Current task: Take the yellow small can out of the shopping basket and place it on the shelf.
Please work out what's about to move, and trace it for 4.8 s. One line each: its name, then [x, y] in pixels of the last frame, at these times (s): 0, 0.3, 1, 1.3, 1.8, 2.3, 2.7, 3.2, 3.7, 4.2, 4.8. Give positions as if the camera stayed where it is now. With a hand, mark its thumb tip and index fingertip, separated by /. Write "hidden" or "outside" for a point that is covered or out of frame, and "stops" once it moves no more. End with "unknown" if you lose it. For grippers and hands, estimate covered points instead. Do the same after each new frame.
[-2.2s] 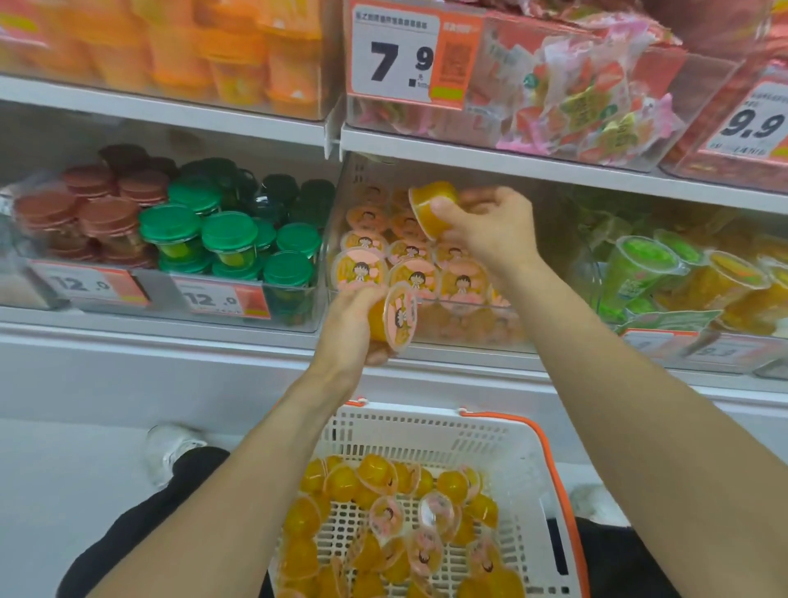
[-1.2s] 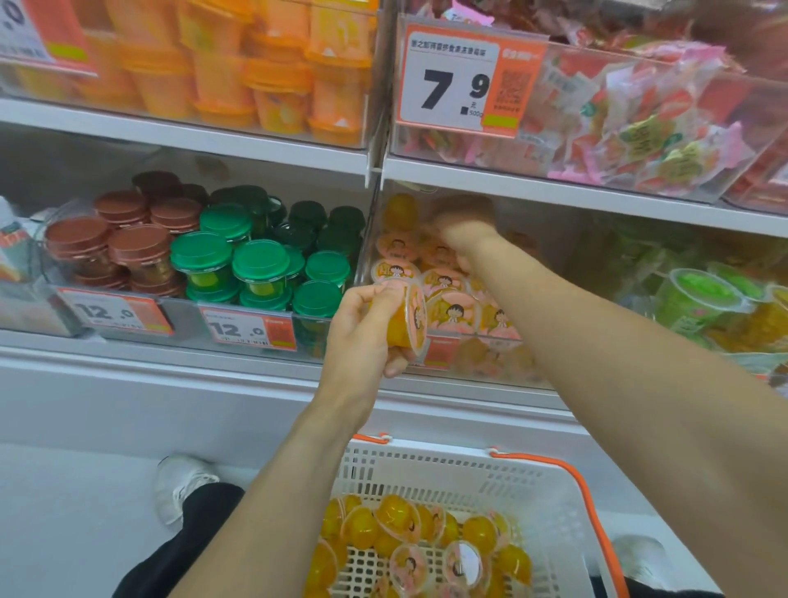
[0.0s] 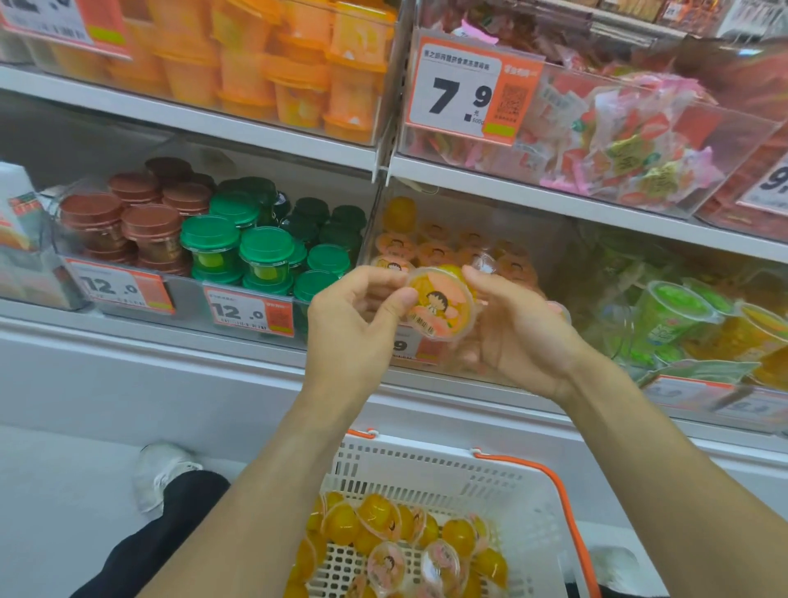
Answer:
yellow jelly cup: [440, 303] [464, 249] [397, 236] [395, 233] stops
yellow jelly cup: hidden hidden hidden hidden hidden outside outside outside [434, 579] [466, 435] [408, 232]
yellow jelly cup: hidden hidden hidden hidden hidden hidden hidden outside outside [383, 508] [366, 380]
left hand: [413, 293]/[410, 280] [386, 283]/[391, 274] [399, 304]/[407, 302] [398, 307]/[407, 307] [430, 381]/[430, 395] outside/[388, 597] outside outside [420, 586]/outside [402, 467]/[410, 494] [370, 349]/[383, 362]
right hand: [457, 269]/[419, 289] [457, 216]/[453, 242] [393, 229]/[397, 228] [399, 222]/[403, 225] [483, 337]/[482, 337] outside outside outside [442, 569]/[419, 570] [496, 424]/[458, 421] [394, 227]/[432, 211]

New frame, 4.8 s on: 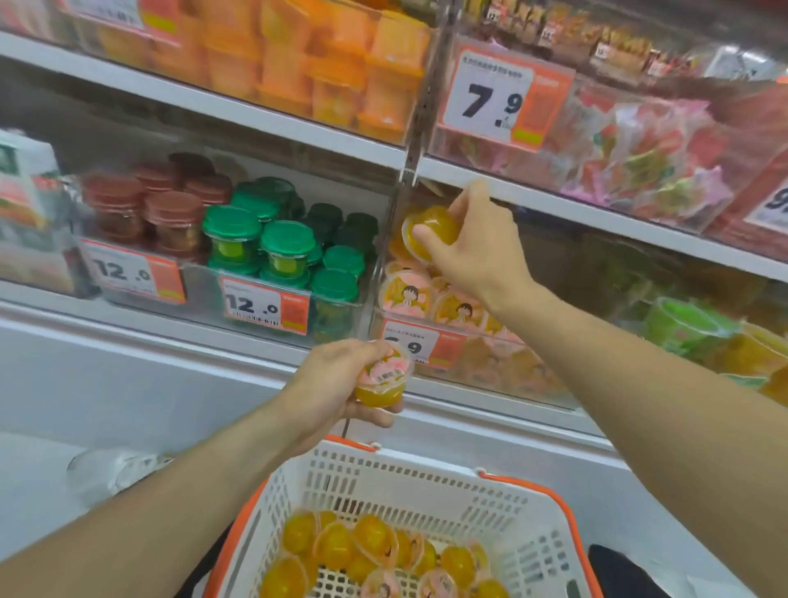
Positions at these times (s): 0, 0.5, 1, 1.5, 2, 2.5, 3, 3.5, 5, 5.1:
yellow jelly cup: [430, 232] [407, 263] [411, 257] stops
yellow jelly cup: [383, 375] [387, 367] [418, 318] [463, 333] [494, 259] [452, 238] [450, 231] stops
yellow jelly cup: hidden hidden hidden hidden hidden hidden hidden hidden [494, 547] [507, 538]
left hand: [389, 344]/[399, 360] [390, 337]/[403, 351] [421, 321]/[406, 296] [458, 314]/[479, 295] [424, 343]/[425, 287] [430, 344]/[421, 292] [427, 343]/[424, 299] [403, 487]/[401, 484] outside/[469, 564] [506, 584]/[481, 566]
right hand: [416, 225]/[453, 213] [413, 240]/[422, 246] [463, 289]/[458, 283] [491, 343]/[464, 318] [485, 259]/[516, 245] [445, 234]/[464, 227] [471, 234]/[472, 235] [429, 542]/[418, 526] [498, 523]/[489, 532] [512, 501]/[495, 513]

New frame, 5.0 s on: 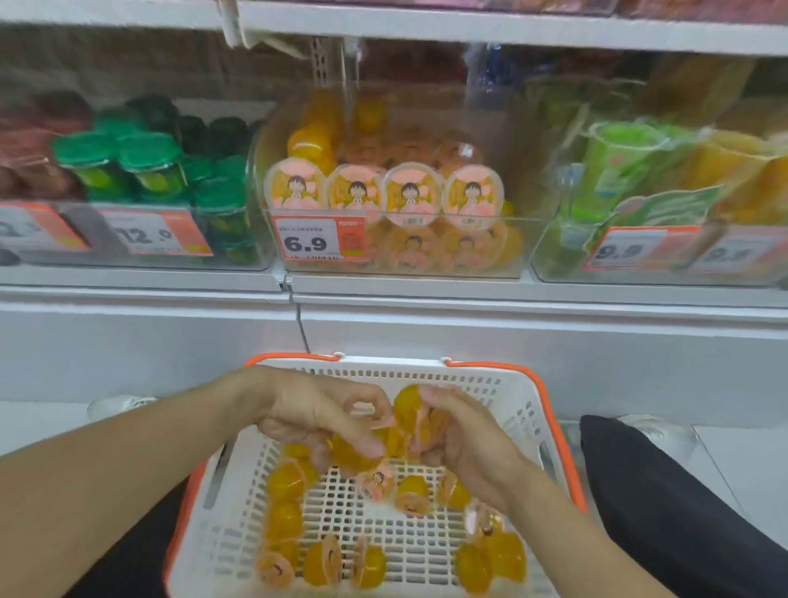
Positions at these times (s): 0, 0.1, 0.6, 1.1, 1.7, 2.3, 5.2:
yellow jelly cup: [417, 415] [428, 405] [443, 334] [412, 120] [364, 139] [367, 130] [367, 130]
yellow jelly cup: [357, 445] [356, 443] [386, 381] [384, 302] [355, 256] [354, 226] hidden
yellow jelly cup: [368, 563] [368, 563] hidden hidden hidden hidden [349, 550]
left hand: [376, 461]/[390, 433] [401, 440]/[392, 431] [424, 320]/[405, 352] [375, 251]/[373, 265] [326, 201]/[341, 216] [323, 191]/[330, 186] [297, 513]/[293, 489]
right hand: [409, 392]/[418, 404] [424, 370]/[418, 386] [460, 334]/[432, 327] [404, 113]/[427, 95] [371, 130]/[381, 141] [361, 104]/[357, 107] [331, 568]/[354, 545]

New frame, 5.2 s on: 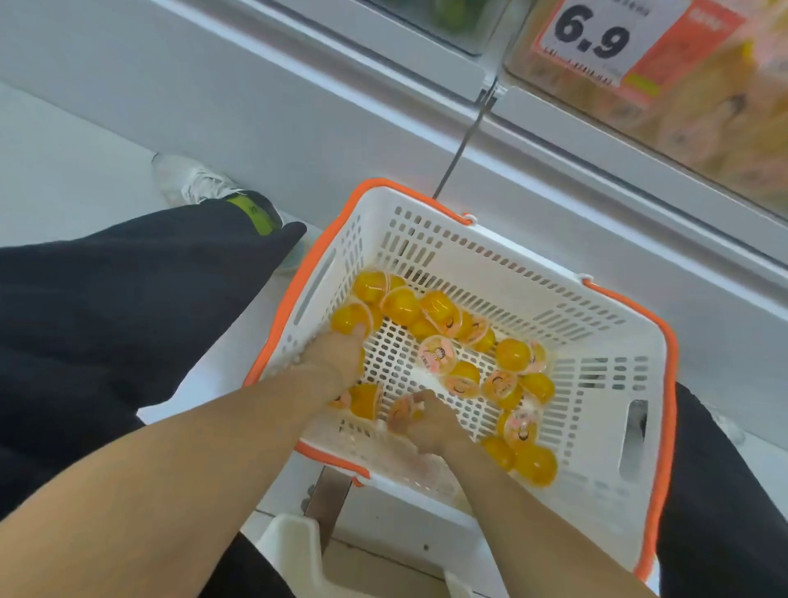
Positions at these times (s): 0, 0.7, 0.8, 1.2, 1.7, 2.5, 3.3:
yellow jelly cup: [404, 412] [495, 400] [525, 387] [660, 362] outside outside outside
yellow jelly cup: hidden [419, 352] [445, 334] [577, 350] [737, 167] [743, 112] outside
left hand: [359, 359]/[357, 335] [421, 328]/[424, 336] [436, 309]/[467, 335] [637, 303]/[578, 373] [752, 48]/[742, 162] [744, 5]/[752, 97] outside
right hand: [382, 418]/[404, 407] [515, 390]/[485, 380] [555, 379]/[511, 367] [717, 364]/[632, 325] outside outside outside

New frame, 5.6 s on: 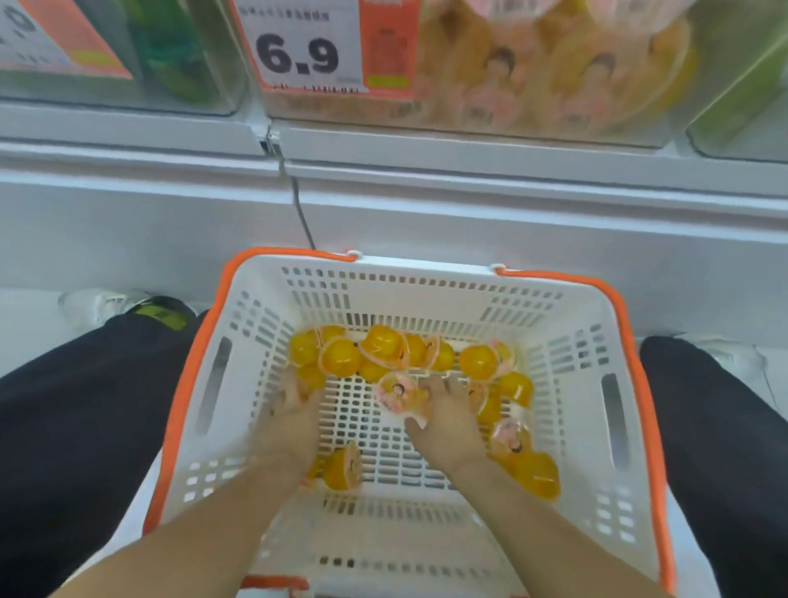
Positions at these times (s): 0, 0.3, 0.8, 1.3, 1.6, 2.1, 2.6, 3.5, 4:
yellow jelly cup: [399, 395] [394, 394] [397, 388] [556, 274] outside outside outside outside outside
yellow jelly cup: hidden hidden [303, 422] [430, 357] [462, 172] [414, 65] [388, 25] outside outside
left hand: [322, 402]/[315, 374] [320, 425]/[325, 374] [359, 367]/[361, 401] [504, 271]/[499, 310] [463, 96]/[510, 128] [410, 23]/[429, 34] outside/[438, 14] [594, 10]/outside [651, 76]/outside
right hand: [405, 413]/[420, 380] [373, 413]/[405, 376] [378, 411]/[400, 363] [559, 325]/[529, 251] outside outside outside [554, 16]/[469, 65] [654, 45]/outside

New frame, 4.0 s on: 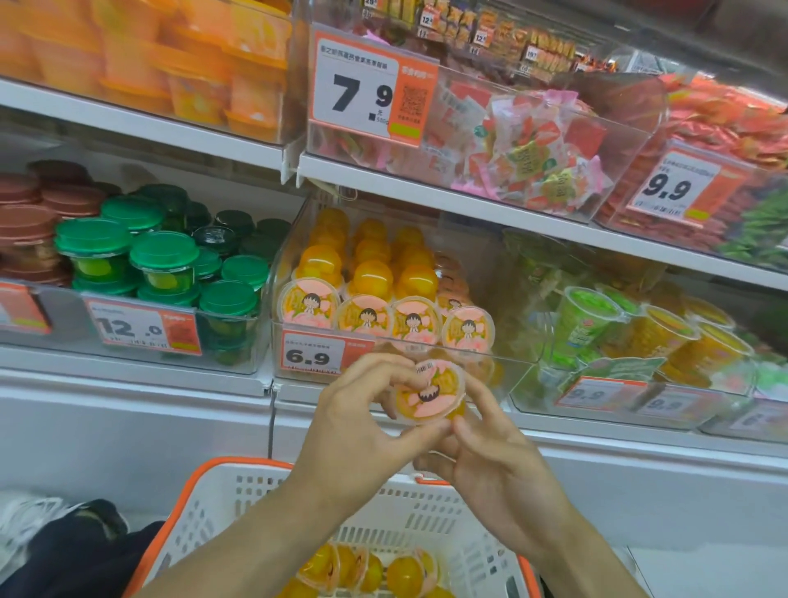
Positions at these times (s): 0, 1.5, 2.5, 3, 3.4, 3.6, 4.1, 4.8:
yellow jelly cup: [428, 392] [447, 248] hidden hidden [445, 250] stops
yellow jelly cup: outside outside outside outside outside [428, 585] [470, 493] [511, 328]
yellow jelly cup: hidden hidden hidden outside outside outside [405, 557] [415, 483]
left hand: [453, 421]/[431, 382] [384, 376]/[396, 386] outside outside outside [427, 555]/[407, 575] [447, 503]/[446, 523] [418, 424]/[429, 444]
right hand: [450, 415]/[431, 367] [460, 242]/[462, 258] outside outside [405, 573]/[378, 590] [452, 519]/[397, 559] [492, 485]/[441, 484] [534, 321]/[499, 323]

